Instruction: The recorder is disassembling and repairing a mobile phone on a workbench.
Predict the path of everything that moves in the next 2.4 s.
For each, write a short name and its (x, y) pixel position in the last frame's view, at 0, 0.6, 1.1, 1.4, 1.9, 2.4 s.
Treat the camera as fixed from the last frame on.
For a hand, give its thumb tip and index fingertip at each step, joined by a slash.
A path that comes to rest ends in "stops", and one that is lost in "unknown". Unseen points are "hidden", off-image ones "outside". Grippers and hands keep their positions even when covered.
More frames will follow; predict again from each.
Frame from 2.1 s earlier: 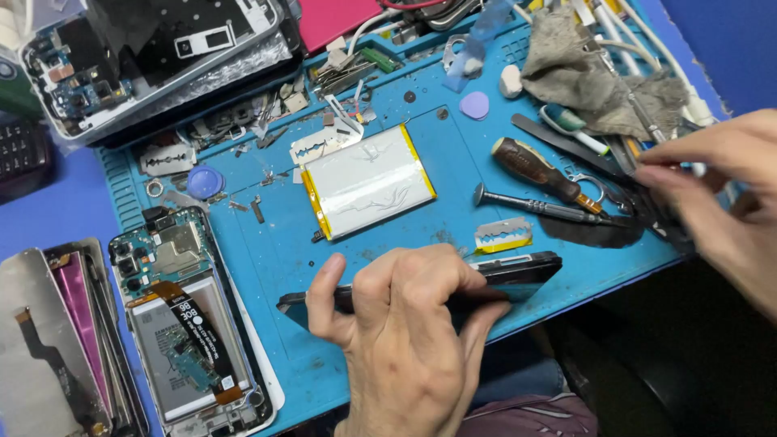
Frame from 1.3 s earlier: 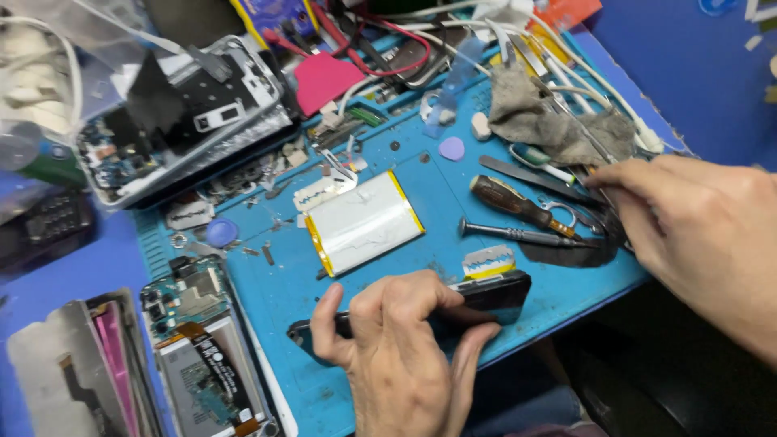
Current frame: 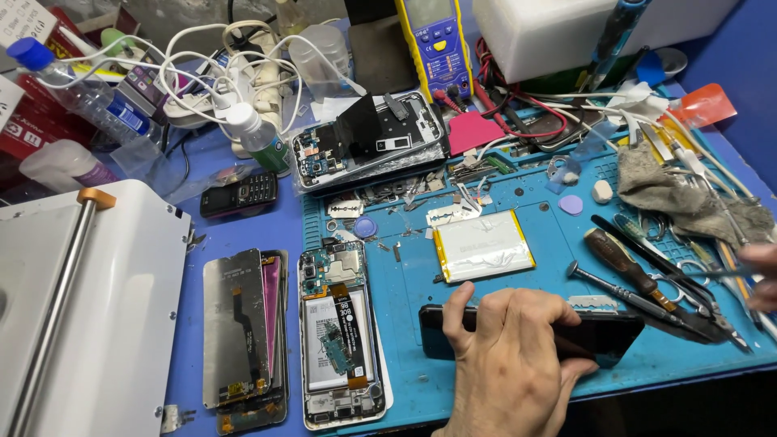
black smartphone: (532, 334) (523, 314) (523, 303) stops
flat metal blade tool: hidden (740, 312) (707, 365) (690, 368) (692, 351) (704, 355)
left hand: (587, 360)/(571, 309) (575, 341)/(565, 295) (575, 305)/(555, 298) (576, 306)/(557, 299) (577, 311)/(557, 289) (575, 316)/(560, 292)

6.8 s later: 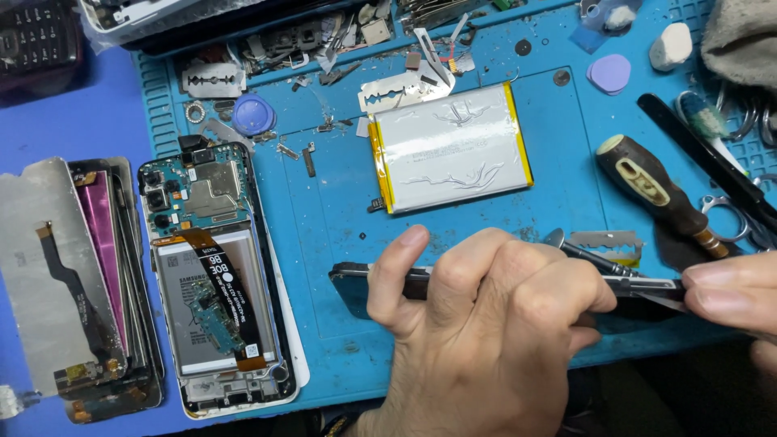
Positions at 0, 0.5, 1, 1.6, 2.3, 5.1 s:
black smartphone: (515, 291) (519, 292) (522, 286) (520, 285) (524, 286) (530, 284)
left hand: (590, 303)/(593, 284) (586, 291)/(594, 286) (592, 305)/(608, 279) (585, 294)/(603, 273) (588, 285)/(609, 271) (598, 299)/(621, 273)

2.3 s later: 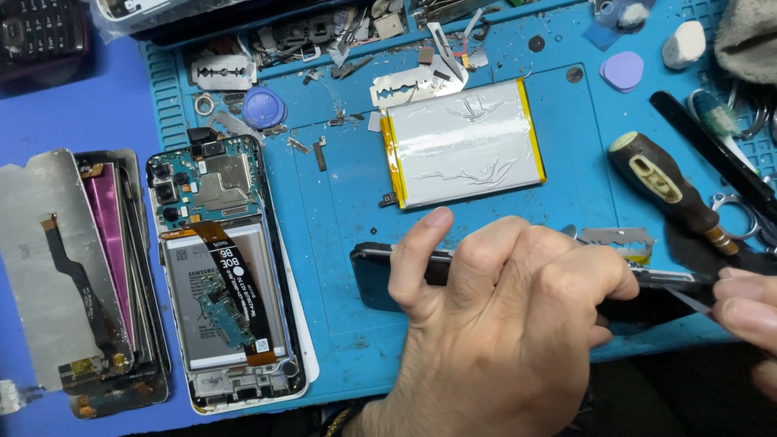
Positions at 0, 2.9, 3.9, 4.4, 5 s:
black smartphone: (532, 283) (539, 281) (554, 313) (556, 314) (567, 341)
flat metal blade tool: (726, 318) (718, 301) (651, 251) (640, 244) (641, 255)
left hand: (595, 282)/(618, 267) (606, 296)/(631, 268) (614, 281)/(634, 295) (632, 289)/(646, 295) (731, 420)/(645, 304)
right hand: (732, 364)/(719, 357) (744, 337)/(725, 294) (649, 262)/(629, 258) (659, 240)/(632, 232) (649, 241)/(627, 229)

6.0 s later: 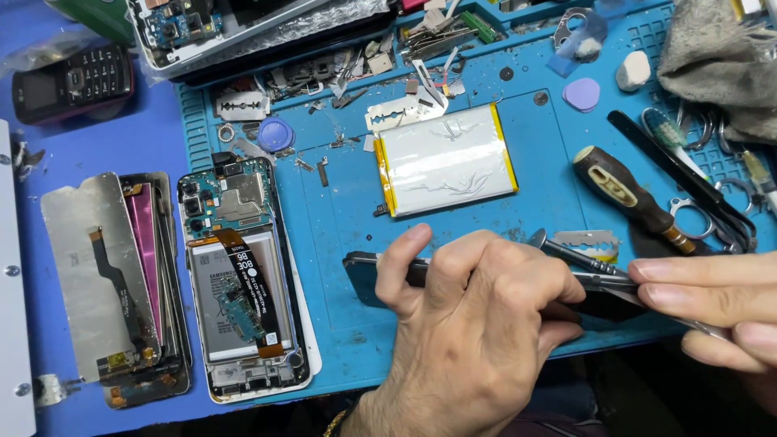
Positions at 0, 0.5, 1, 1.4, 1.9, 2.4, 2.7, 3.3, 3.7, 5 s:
flat metal blade tool: (692, 323) (702, 324) (715, 329) (726, 322) (694, 316) (682, 311) (681, 314) (677, 314) (696, 311) (703, 318)
left hand: (576, 305)/(573, 279) (573, 304)/(573, 278) (564, 303)/(572, 271) (566, 314)/(569, 269) (569, 315)/(569, 274) (569, 319)/(571, 274) (569, 319)/(572, 277) (567, 320)/(573, 277) (565, 317)/(571, 267) (550, 276)/(571, 273)
right hand: (715, 313)/(657, 287) (731, 325)/(663, 297) (718, 344)/(675, 295) (719, 327)/(675, 279) (716, 317)/(653, 282) (706, 321)/(680, 303) (704, 313)/(669, 299) (720, 299)/(652, 284) (717, 311)/(656, 287) (722, 330)/(690, 304)

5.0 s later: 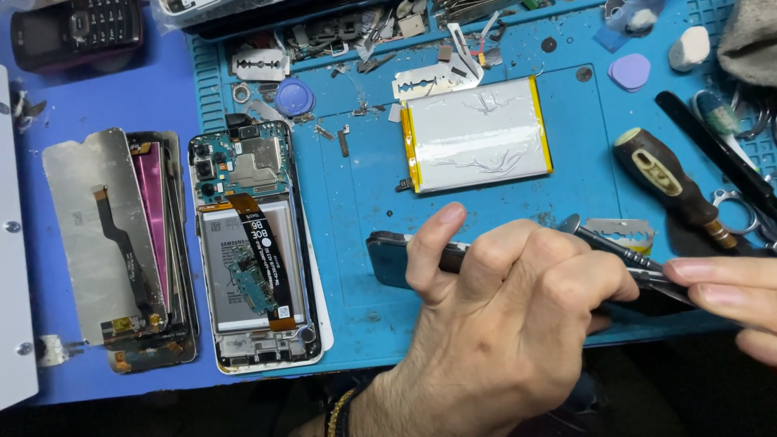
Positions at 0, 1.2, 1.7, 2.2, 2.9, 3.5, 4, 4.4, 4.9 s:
black smartphone: (534, 272) (536, 274) (530, 278) (533, 280) (533, 279) (542, 282) (541, 281) (530, 302) (552, 302)
flat metal blade tool: (722, 316) (731, 316) (727, 312) (716, 307) (711, 293) (732, 285) (773, 144) (571, 232) (728, 154)
left hand: (592, 268)/(622, 267) (609, 271)/(626, 284) (605, 278)/(624, 287) (605, 282)/(624, 290) (602, 279)/(633, 278) (611, 271)/(632, 274) (592, 281)/(608, 302) (596, 313)/(605, 330) (623, 290)/(627, 291)
right hand: (739, 328)/(711, 300) (735, 313)/(700, 292) (691, 339)/(718, 303) (715, 316)/(688, 293) (681, 302)/(636, 283) (702, 285)/(695, 260) (656, 265)/(623, 264) (627, 324)/(628, 293) (669, 267)/(656, 251)

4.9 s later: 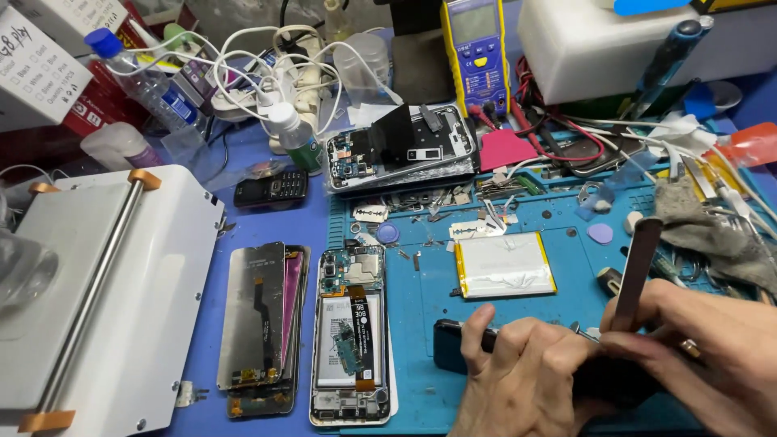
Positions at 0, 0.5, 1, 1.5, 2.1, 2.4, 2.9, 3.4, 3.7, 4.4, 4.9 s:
black smartphone: (549, 361) (548, 358) (545, 353) (541, 345) (543, 346) (543, 346) (544, 346) (534, 353) (538, 348) (525, 337) (532, 346)
flat metal blade tool: (635, 279) (675, 290) (716, 320) (718, 332) (751, 369) (747, 378) (745, 376) (749, 341) (761, 364) (723, 366) (683, 300)
left hand: (592, 356)/(587, 347) (586, 357)/(599, 343) (586, 366)/(596, 341) (578, 353)/(586, 335) (580, 346)/(584, 337) (579, 347)/(582, 339) (578, 347)/(585, 338) (591, 391)/(587, 328) (591, 375)/(587, 327) (571, 341)/(575, 329) (583, 353)/(579, 323)
right hand: (626, 350)/(613, 337) (630, 355)/(616, 337) (633, 362)/(630, 346) (642, 352)/(641, 341) (690, 363)/(702, 370) (708, 369)/(684, 377) (723, 361)/(685, 376) (760, 329)/(731, 267) (702, 372)/(697, 352) (641, 359)/(627, 366) (607, 349)/(599, 322)

